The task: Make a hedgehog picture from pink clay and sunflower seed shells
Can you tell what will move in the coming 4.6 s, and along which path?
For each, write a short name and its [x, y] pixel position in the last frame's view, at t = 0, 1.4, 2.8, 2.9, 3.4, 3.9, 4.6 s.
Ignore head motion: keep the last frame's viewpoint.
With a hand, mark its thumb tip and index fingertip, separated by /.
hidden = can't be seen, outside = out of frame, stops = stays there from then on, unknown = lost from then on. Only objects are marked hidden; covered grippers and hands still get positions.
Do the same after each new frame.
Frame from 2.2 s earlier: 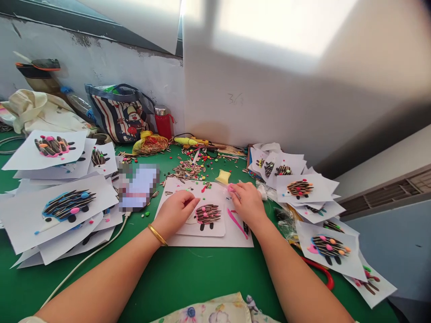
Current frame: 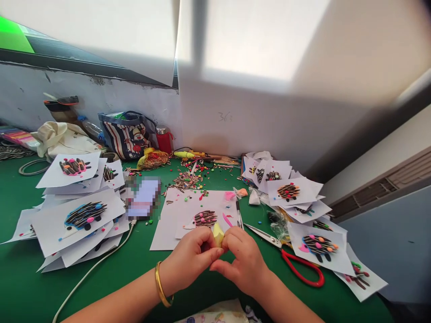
yellow clay packet: [218, 234] [215, 239] [220, 227] [219, 227] [217, 223] [220, 218] [223, 221]
left hand: [221, 249]/[212, 253] [211, 233]/[207, 246] [215, 227]/[216, 230] [215, 227]/[215, 230] [214, 223]/[214, 226] [215, 217]/[214, 223] [215, 220]/[217, 220]
right hand: [212, 270]/[224, 256] [208, 266]/[206, 221] [213, 229]/[212, 222] [212, 229]/[212, 222] [217, 227]/[212, 219] [218, 223]/[214, 212] [218, 225]/[213, 217]

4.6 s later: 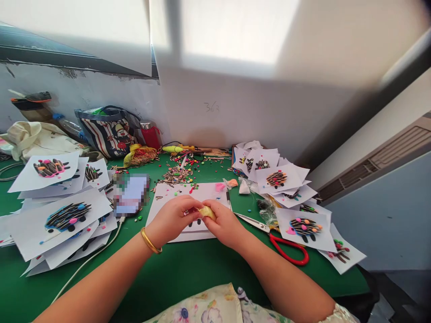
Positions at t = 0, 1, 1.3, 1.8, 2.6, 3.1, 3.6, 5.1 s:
yellow clay packet: [207, 213] [207, 214] [214, 206] [208, 210] [202, 207] [198, 210] [199, 218] [204, 180]
left hand: [201, 212]/[203, 212] [202, 210]/[201, 211] [187, 184]/[189, 186] [202, 213]/[209, 207] [191, 215]/[189, 199] [188, 207]/[187, 213] [189, 211]/[190, 215] [177, 190]/[181, 192]
right hand: [204, 217]/[199, 209] [202, 215]/[202, 209] [212, 202]/[208, 198] [207, 206]/[203, 201] [194, 212]/[195, 199] [194, 210]/[192, 204] [195, 213]/[194, 215] [250, 202]/[249, 198]

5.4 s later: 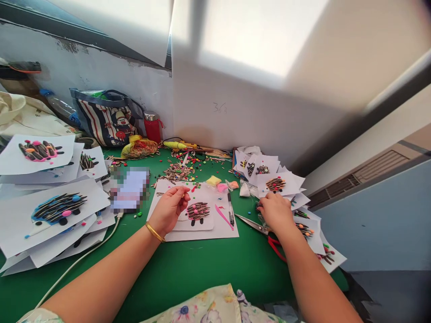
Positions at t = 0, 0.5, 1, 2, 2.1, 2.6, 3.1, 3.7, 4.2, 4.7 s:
black clay in clear wrapper: [261, 211] [213, 186] [209, 186] stops
left hand: [187, 188]/[188, 190] [187, 188]/[188, 185] [188, 190]/[190, 187] [199, 199]/[200, 206] [199, 198]/[203, 201] [170, 185]/[202, 189] [168, 187]/[200, 187] [170, 187]/[202, 188] [173, 188]/[203, 189] [199, 199]/[209, 200]
right hand: [261, 206]/[263, 205] [212, 190]/[216, 189] [218, 194]/[212, 190] [200, 209]/[194, 197] [197, 212]/[193, 194] [185, 230]/[189, 194] [184, 244]/[184, 201] [185, 238]/[188, 198] [186, 240]/[184, 203] [207, 207]/[202, 205]

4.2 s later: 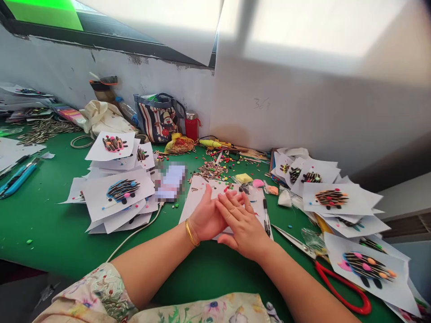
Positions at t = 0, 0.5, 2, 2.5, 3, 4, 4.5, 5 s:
small yellow clay ball: hidden hidden hidden hidden [242, 206] [223, 222] hidden hidden
small yellow clay ball: hidden hidden hidden hidden [237, 204] [228, 192] [223, 192] [220, 189]
left hand: [210, 183]/[240, 189] [237, 199]/[247, 202] [243, 208]/[239, 216] [242, 210]/[240, 211] [239, 201]/[242, 205] [230, 195]/[236, 196] [201, 181]/[226, 184] [201, 181]/[227, 184]
right hand: [220, 238]/[220, 201] [244, 210]/[239, 206] [241, 214]/[238, 209] [244, 212]/[240, 210] [247, 209]/[239, 203] [226, 224]/[222, 222] [209, 251]/[207, 214] [213, 242]/[211, 212]

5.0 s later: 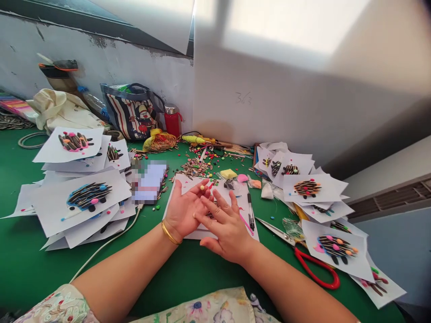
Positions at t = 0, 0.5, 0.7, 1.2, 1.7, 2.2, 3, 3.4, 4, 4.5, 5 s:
small yellow clay ball: hidden hidden [202, 223] [233, 198] [226, 204] [225, 205] [224, 205] [224, 204] [223, 204] hidden hidden
small yellow clay ball: [202, 188] [209, 193] [211, 194] [196, 184] [195, 185] [196, 187] [197, 188] [197, 188] [198, 187] hidden hidden
left hand: [182, 180]/[209, 181] [187, 182]/[215, 185] [189, 182]/[217, 187] [179, 176]/[200, 175] [182, 177]/[200, 178] [184, 178]/[201, 180] [186, 179]/[202, 181] [186, 179]/[202, 181] [201, 182]/[203, 188] [225, 210]/[222, 216] [194, 185]/[220, 190]
right hand: [195, 245]/[193, 213] [199, 232]/[195, 214] [206, 223]/[200, 225] [233, 199]/[233, 197] [228, 206]/[226, 205] [228, 206]/[225, 207] [226, 206]/[224, 207] [226, 205]/[224, 205] [230, 201]/[227, 203] [221, 215]/[217, 211] [207, 224]/[199, 214]

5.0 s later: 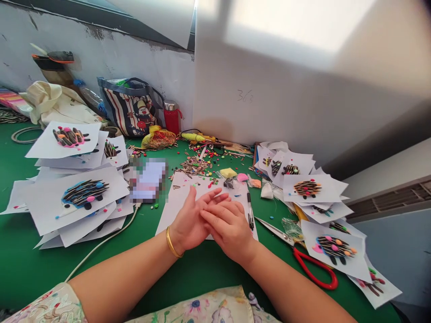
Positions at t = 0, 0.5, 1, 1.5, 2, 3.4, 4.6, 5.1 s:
small yellow clay ball: hidden hidden [200, 205] [212, 205] [225, 204] [225, 208] stops
left hand: [194, 184]/[221, 190] [185, 180]/[213, 182] [189, 182]/[218, 184] [193, 184]/[220, 189] [190, 180]/[219, 184] [184, 175]/[204, 181] [192, 178]/[205, 186] [204, 185]/[201, 191]
right hand: [207, 224]/[198, 214] [196, 245]/[193, 212] [199, 237]/[198, 205] [202, 233]/[198, 210] [227, 208]/[223, 203] [230, 211]/[226, 212] [232, 206]/[225, 206] [241, 197]/[240, 201]

